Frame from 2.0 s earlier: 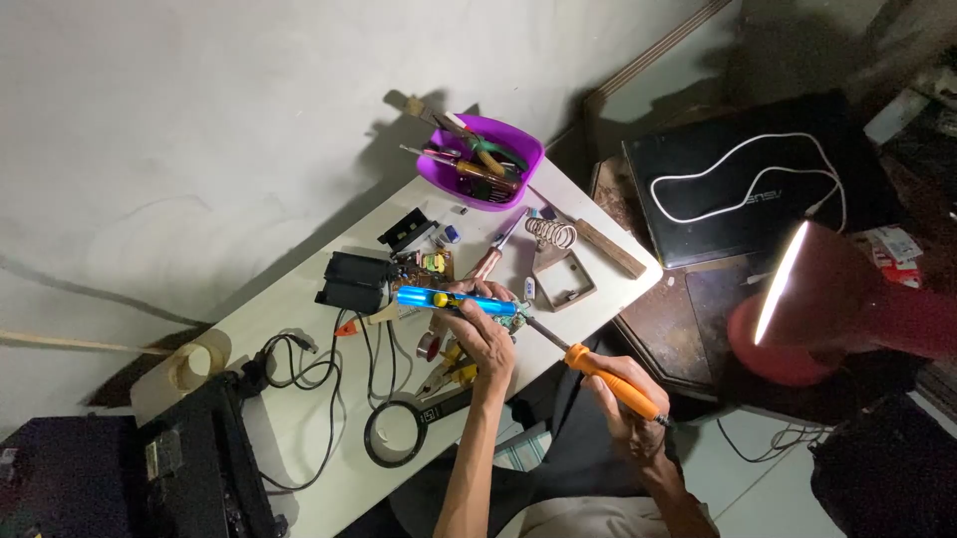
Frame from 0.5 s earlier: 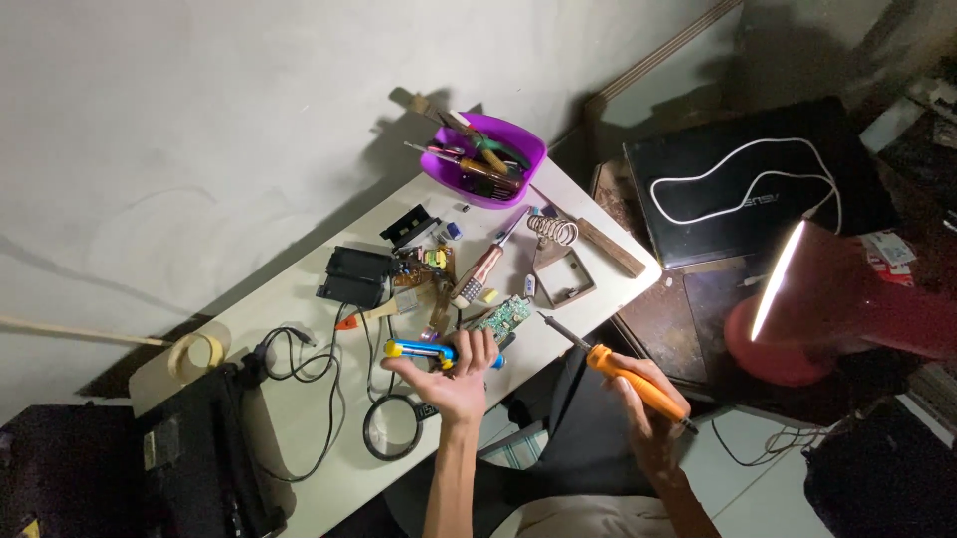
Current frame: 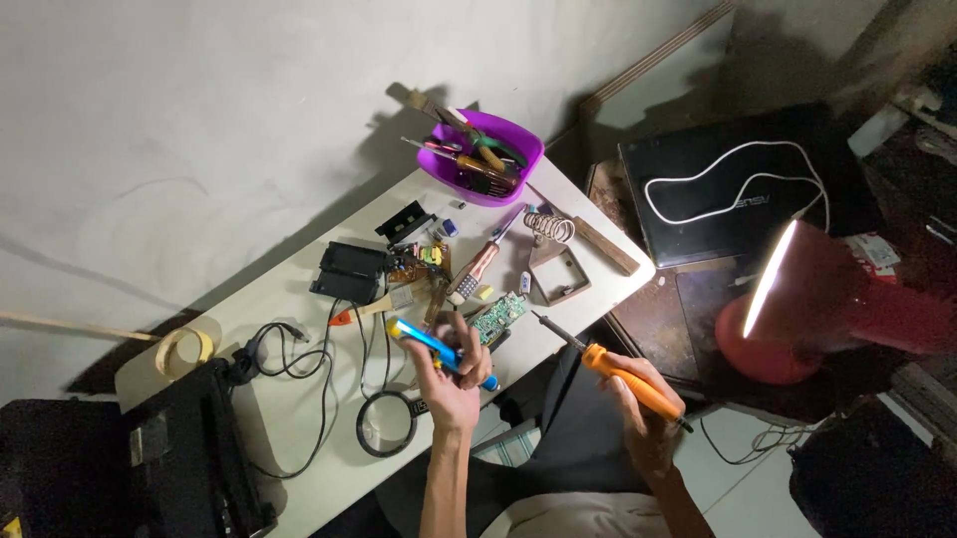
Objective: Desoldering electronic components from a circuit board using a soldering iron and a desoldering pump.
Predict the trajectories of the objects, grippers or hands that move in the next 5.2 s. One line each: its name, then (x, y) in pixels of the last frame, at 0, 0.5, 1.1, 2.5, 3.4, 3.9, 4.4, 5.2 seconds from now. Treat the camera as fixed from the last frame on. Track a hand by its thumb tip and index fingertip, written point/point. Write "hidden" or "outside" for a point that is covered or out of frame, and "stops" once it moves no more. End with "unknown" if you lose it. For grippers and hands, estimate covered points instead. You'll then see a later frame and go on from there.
blue desoldering pump: (443, 353) (449, 362) (463, 358) (444, 283) (439, 285) (442, 280) (445, 280) (454, 278)
orange-handled soldering iron: (610, 369) (604, 368) (601, 368) (588, 357) stops
left hand: (404, 345)/(458, 353) (396, 350)/(456, 389) (427, 330)/(462, 384) (442, 284)/(430, 251) (436, 285)/(427, 259) (449, 281)/(431, 253) (449, 278)/(430, 253) (463, 278)/(430, 251)
right hand: (616, 377)/(608, 358) (610, 376)/(601, 359) (607, 377)/(599, 359) (593, 367)/(586, 348) stops

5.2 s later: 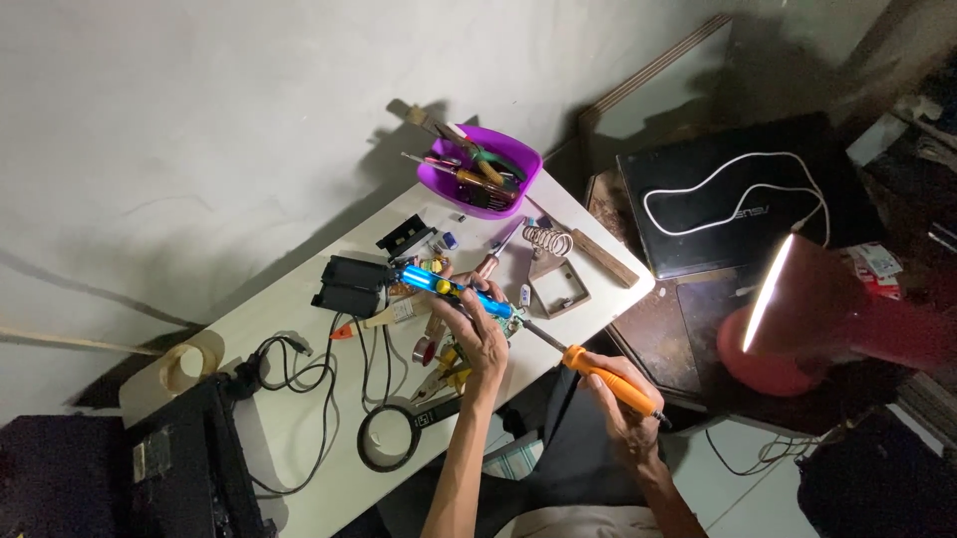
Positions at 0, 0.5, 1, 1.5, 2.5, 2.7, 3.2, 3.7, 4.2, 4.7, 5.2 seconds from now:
blue desoldering pump: (458, 293) (456, 294) (455, 293) (458, 294) (447, 302) (445, 330) (425, 356) (314, 405) (292, 445) (282, 442) (390, 358)
orange-handled soldering iron: (589, 369) (587, 369) (587, 369) (589, 368) (593, 371) (607, 370) (607, 374) (612, 371) (608, 368) (602, 365) (610, 365)
left hand: (467, 294)/(434, 266) (462, 292)/(438, 266) (468, 295)/(416, 281) (475, 299)/(425, 285) (450, 306)/(444, 287) (407, 338)/(458, 351) (364, 343)/(431, 381) (275, 405)/(317, 387) (217, 435)/(295, 463) (247, 438)/(272, 427) (323, 338)/(395, 375)
right hand: (592, 378)/(587, 358) (588, 379)/(584, 361) (590, 379)/(586, 361) (590, 378)/(585, 360) (596, 382)/(591, 362) (612, 380)/(605, 360) (613, 383)/(604, 363) (617, 378)/(609, 359) (612, 374)/(605, 354) (607, 372)/(601, 352) (618, 374)/(608, 356)

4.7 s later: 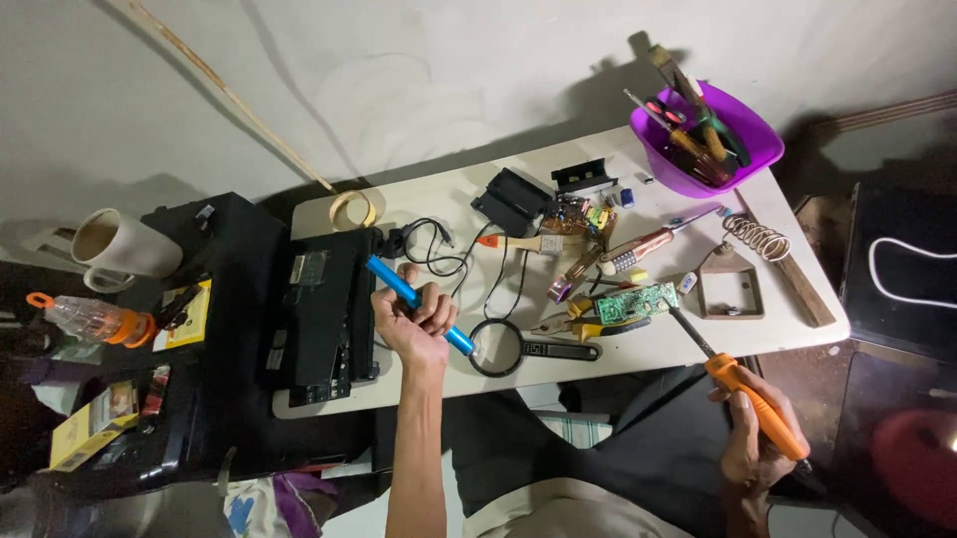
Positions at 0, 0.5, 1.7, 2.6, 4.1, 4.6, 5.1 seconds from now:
blue desoldering pump: (420, 305) (545, 276) (622, 251) (492, 278) (607, 251) (604, 251) (614, 247)
left hand: (396, 288)/(417, 288) (497, 232)/(542, 294) (609, 238)/(598, 205) (442, 240)/(480, 287) (616, 260)/(578, 230) (609, 254)/(593, 221) (624, 255)/(594, 218)

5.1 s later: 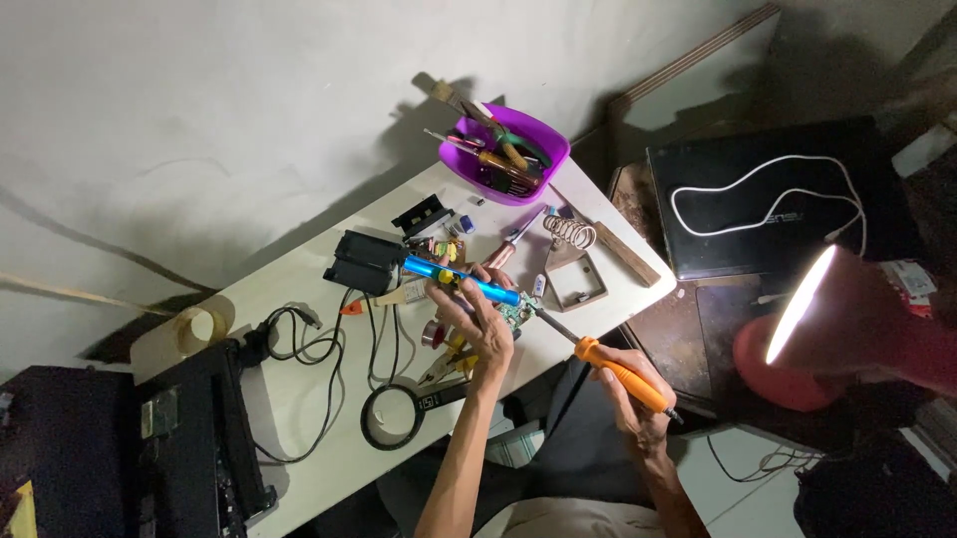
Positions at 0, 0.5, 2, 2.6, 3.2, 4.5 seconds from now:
left hand: (471, 288)/(435, 261) (471, 284)/(446, 255) (482, 285)/(449, 258) (485, 287)/(440, 270) (472, 290)/(476, 287) (476, 286)/(468, 264)

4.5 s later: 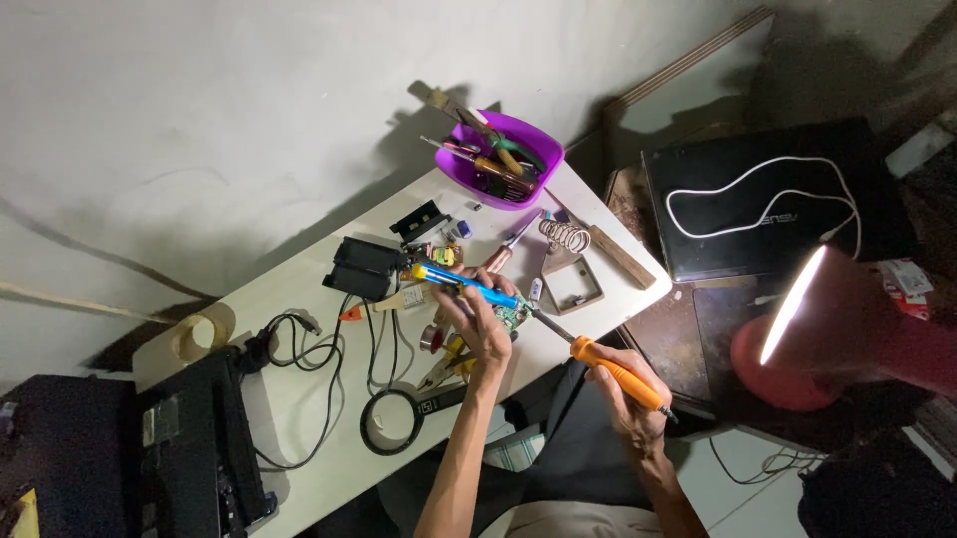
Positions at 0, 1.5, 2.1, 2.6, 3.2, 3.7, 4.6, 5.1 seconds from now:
blue desoldering pump: (467, 287) (331, 372) (447, 282) stops
orange-handled soldering iron: (595, 360) (615, 369) (604, 361) (593, 361) stops
left hand: (470, 290)/(463, 269) (299, 371)/(323, 356) (444, 282)/(426, 258) (454, 285)/(428, 267) (458, 282)/(435, 267) (460, 281)/(432, 265) (489, 284)/(454, 284) (462, 287)/(417, 278)
right hand: (599, 369)/(596, 350) (621, 377)/(613, 358) (606, 371)/(604, 353) (594, 371)/(590, 355) stops

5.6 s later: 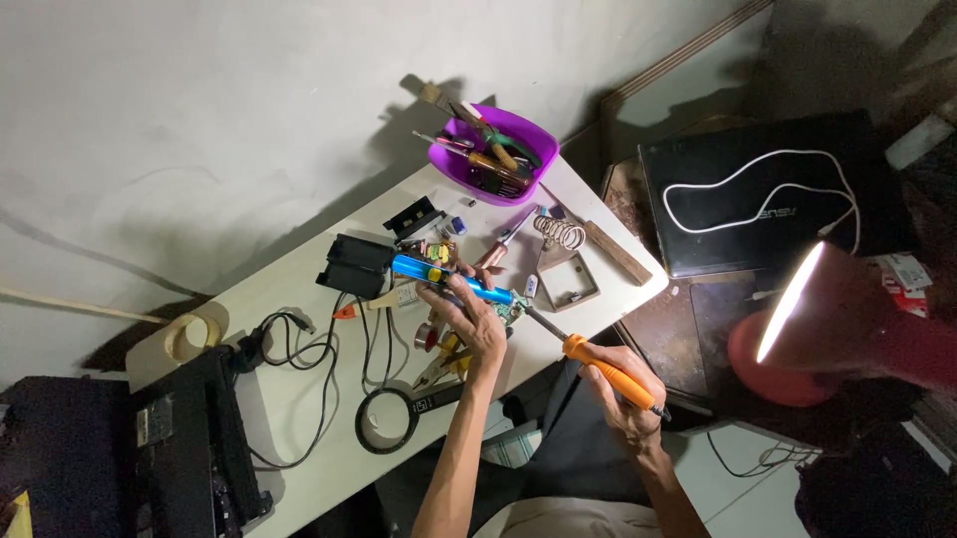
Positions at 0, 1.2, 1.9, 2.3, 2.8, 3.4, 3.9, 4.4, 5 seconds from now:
blue desoldering pump: (453, 281) (432, 295) (425, 327) (429, 318) (430, 308) (413, 311) (449, 284) (460, 281) (458, 281)
left hand: (465, 284)/(414, 278) (418, 302)/(435, 281) (376, 324)/(430, 343) (380, 311)/(436, 335) (369, 289)/(433, 332) (370, 293)/(410, 328) (429, 278)/(453, 283) (449, 279)/(470, 283) (444, 280)/(467, 284)

